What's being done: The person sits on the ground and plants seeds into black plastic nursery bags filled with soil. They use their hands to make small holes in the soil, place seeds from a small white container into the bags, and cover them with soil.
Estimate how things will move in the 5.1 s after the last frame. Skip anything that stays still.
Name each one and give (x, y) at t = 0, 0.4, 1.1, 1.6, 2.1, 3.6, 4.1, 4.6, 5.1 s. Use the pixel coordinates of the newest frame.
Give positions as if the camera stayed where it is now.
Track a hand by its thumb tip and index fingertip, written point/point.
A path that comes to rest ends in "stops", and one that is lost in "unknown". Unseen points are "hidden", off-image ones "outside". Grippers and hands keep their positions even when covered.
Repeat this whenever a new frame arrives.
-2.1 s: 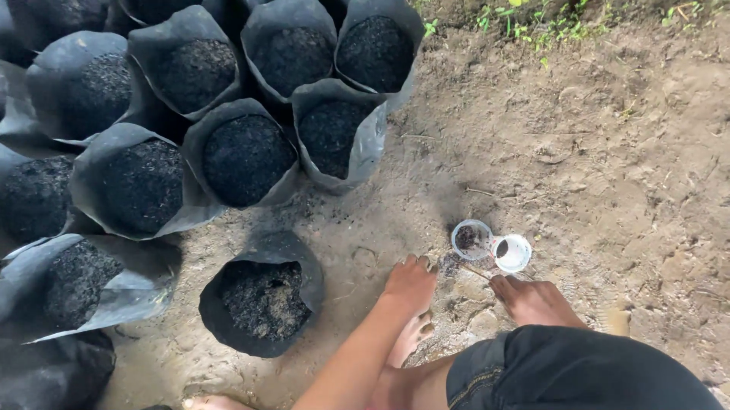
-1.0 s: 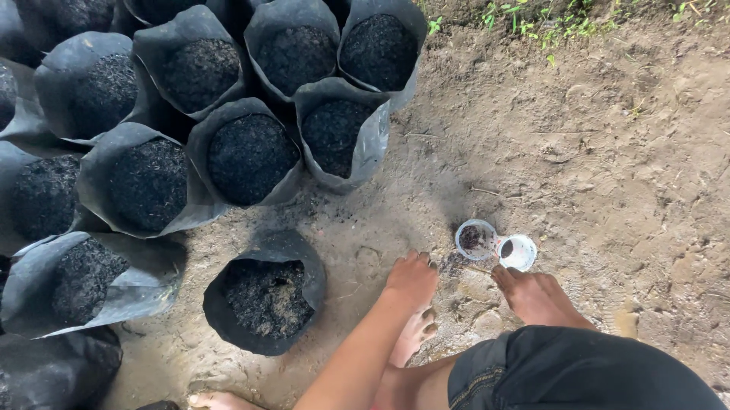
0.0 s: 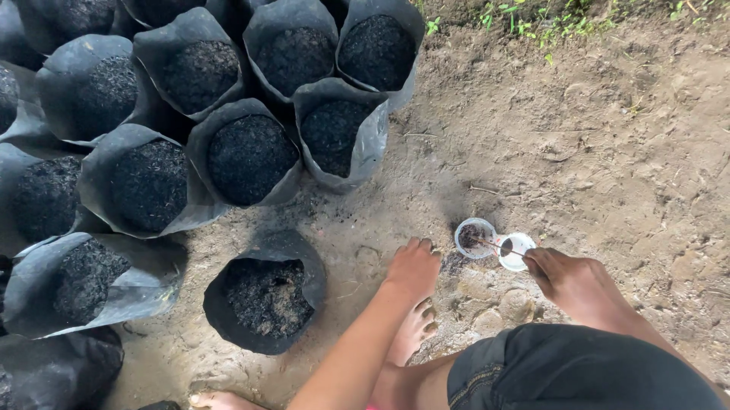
thin wooden stick: (503, 248) (491, 243) (498, 243) (512, 237) (566, 234) (492, 239) (496, 242) (495, 241) (534, 248)
left hand: (426, 268)/(432, 266) (428, 268)/(442, 253) (422, 269)/(431, 264) (426, 254)/(431, 253) (407, 240)/(403, 239) (439, 268)/(446, 259) (427, 264)/(444, 250) (425, 267)/(441, 254) (410, 271)/(421, 267)
right hand: (533, 268)/(529, 255) (515, 255)/(506, 251) (525, 258)/(521, 249) (546, 247)/(542, 231) (601, 236)/(598, 235) (516, 247)/(518, 255) (521, 247)/(516, 248) (514, 250)/(513, 252) (534, 254)/(532, 248)

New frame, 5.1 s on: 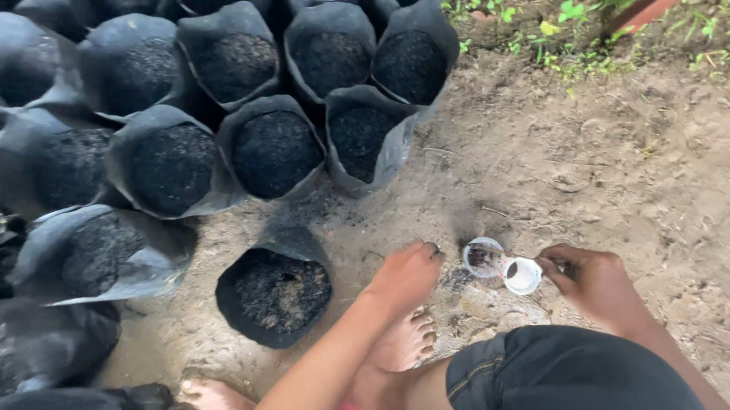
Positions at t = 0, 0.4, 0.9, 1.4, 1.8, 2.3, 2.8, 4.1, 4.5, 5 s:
thin wooden stick: (541, 262) (457, 274) (342, 290) (318, 279) (304, 280) (289, 274) (297, 268) (281, 277) (261, 292) (288, 271)
left hand: (421, 272)/(432, 270) (360, 288)/(356, 278) (292, 307)/(299, 294) (275, 303)/(284, 295) (277, 289)/(275, 297) (269, 281)/(272, 283) (265, 281)/(264, 288) (284, 277)/(284, 278) (283, 281)/(285, 281) (277, 275)/(282, 275)
right hand: (541, 268)/(538, 262) (496, 267)/(492, 255) (368, 278)/(374, 279) (346, 276)/(350, 275) (326, 276)/(330, 278) (302, 273)/(307, 272) (311, 266)/(323, 267) (297, 264)/(312, 271) (279, 277)/(289, 284) (302, 250)/(314, 258)

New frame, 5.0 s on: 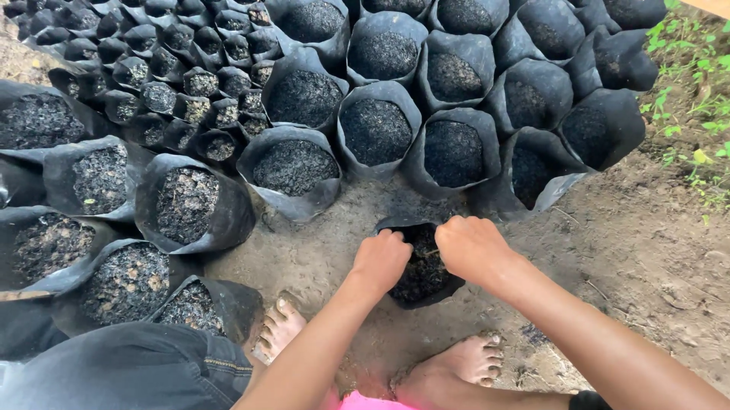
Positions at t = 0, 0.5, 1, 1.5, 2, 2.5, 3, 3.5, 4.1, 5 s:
left hand: (397, 255)/(400, 257) (392, 257)/(388, 263) (394, 260)/(391, 264) (394, 267)/(388, 269) (395, 269)/(390, 271) (396, 272)/(394, 269) (396, 270)/(395, 268) (395, 267)/(393, 267) (406, 257)/(402, 259) (394, 262)/(389, 267)
right hand: (450, 242)/(459, 252) (444, 259)/(448, 268) (448, 253)/(453, 259) (447, 251)/(452, 260) (450, 249)/(453, 257) (452, 249)/(458, 261) (455, 242)/(464, 255) (455, 244)/(462, 251) (449, 245)/(464, 255) (414, 261)/(410, 259)

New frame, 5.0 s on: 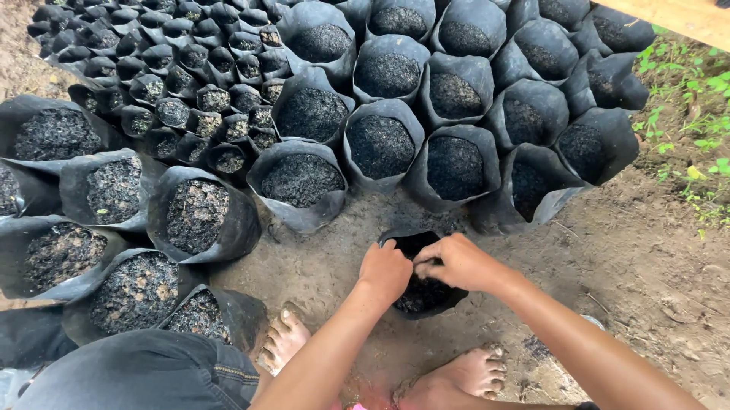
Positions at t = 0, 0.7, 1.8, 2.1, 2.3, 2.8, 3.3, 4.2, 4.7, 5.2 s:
thin wooden stick: (422, 264) (421, 266) (430, 254) (432, 254) (431, 253) (431, 254) (436, 255) (497, 291) (516, 303) (515, 306)
left hand: (398, 271)/(393, 276) (404, 280)/(394, 281) (424, 305)/(403, 284) (420, 303)/(407, 282) (421, 303)/(412, 280) (423, 294)/(414, 277) (423, 292)/(414, 278) (412, 286)/(399, 284) stops
right hand: (418, 270)/(414, 267) (424, 267)/(422, 269) (434, 245)/(433, 252) (435, 242)/(433, 248) (436, 242)/(433, 247) (437, 246)/(433, 250) (439, 237)/(433, 248) (510, 284)/(512, 287) (525, 293)/(528, 303) (531, 305)/(531, 308)

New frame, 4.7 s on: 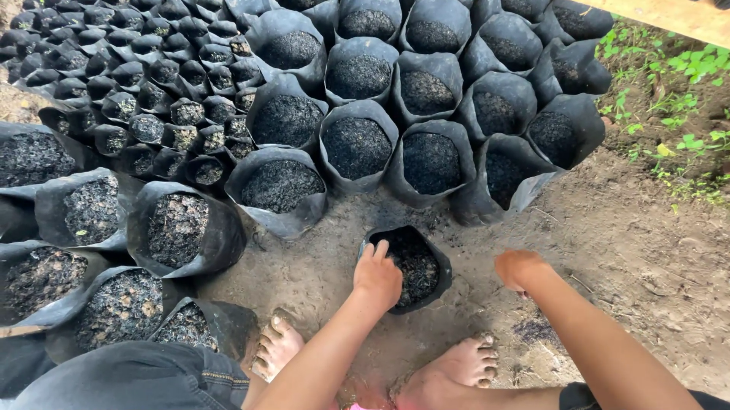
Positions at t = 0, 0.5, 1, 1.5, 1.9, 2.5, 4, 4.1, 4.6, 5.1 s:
left hand: (395, 281)/(385, 281) (396, 279)/(386, 279) (397, 279)/(399, 271) (399, 288)/(392, 274) (399, 302)/(394, 274) (396, 300)/(393, 271) (397, 297)/(391, 270) (400, 298)/(392, 271) (396, 300)/(393, 269) (406, 303)/(397, 273)
right hand: (511, 280)/(515, 288) (517, 291)/(517, 293) (457, 229)/(458, 220) (414, 280)/(411, 279) (418, 290)/(406, 272) (417, 281)/(406, 269) (421, 281)/(404, 267) (421, 282)/(405, 269) (427, 290)/(411, 280) (427, 284)/(411, 275)

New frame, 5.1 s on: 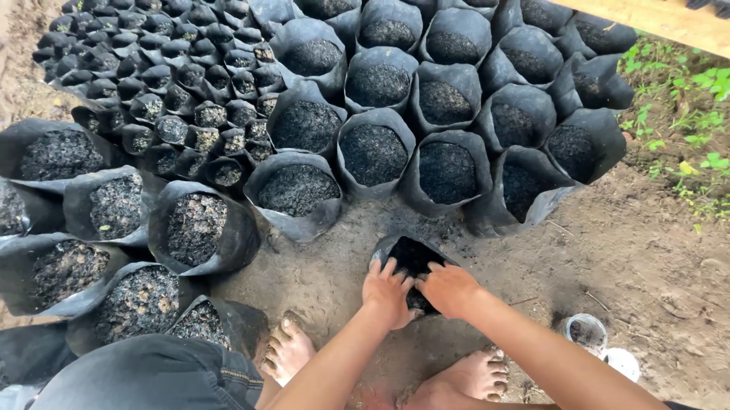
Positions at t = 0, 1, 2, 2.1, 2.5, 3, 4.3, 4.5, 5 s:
left hand: (416, 312)/(408, 281) (422, 316)/(413, 282) (421, 315)/(417, 277) (420, 314)/(417, 275) (420, 316)/(417, 273) (417, 315)/(418, 271) stops
right hand: (438, 294)/(422, 283) (434, 291)/(428, 283) (439, 303)/(435, 297) (438, 300)/(438, 299) (433, 304)/(444, 311) (436, 309)/(437, 307) (423, 306)/(437, 304) (423, 304)/(438, 309) (418, 302)/(435, 303)

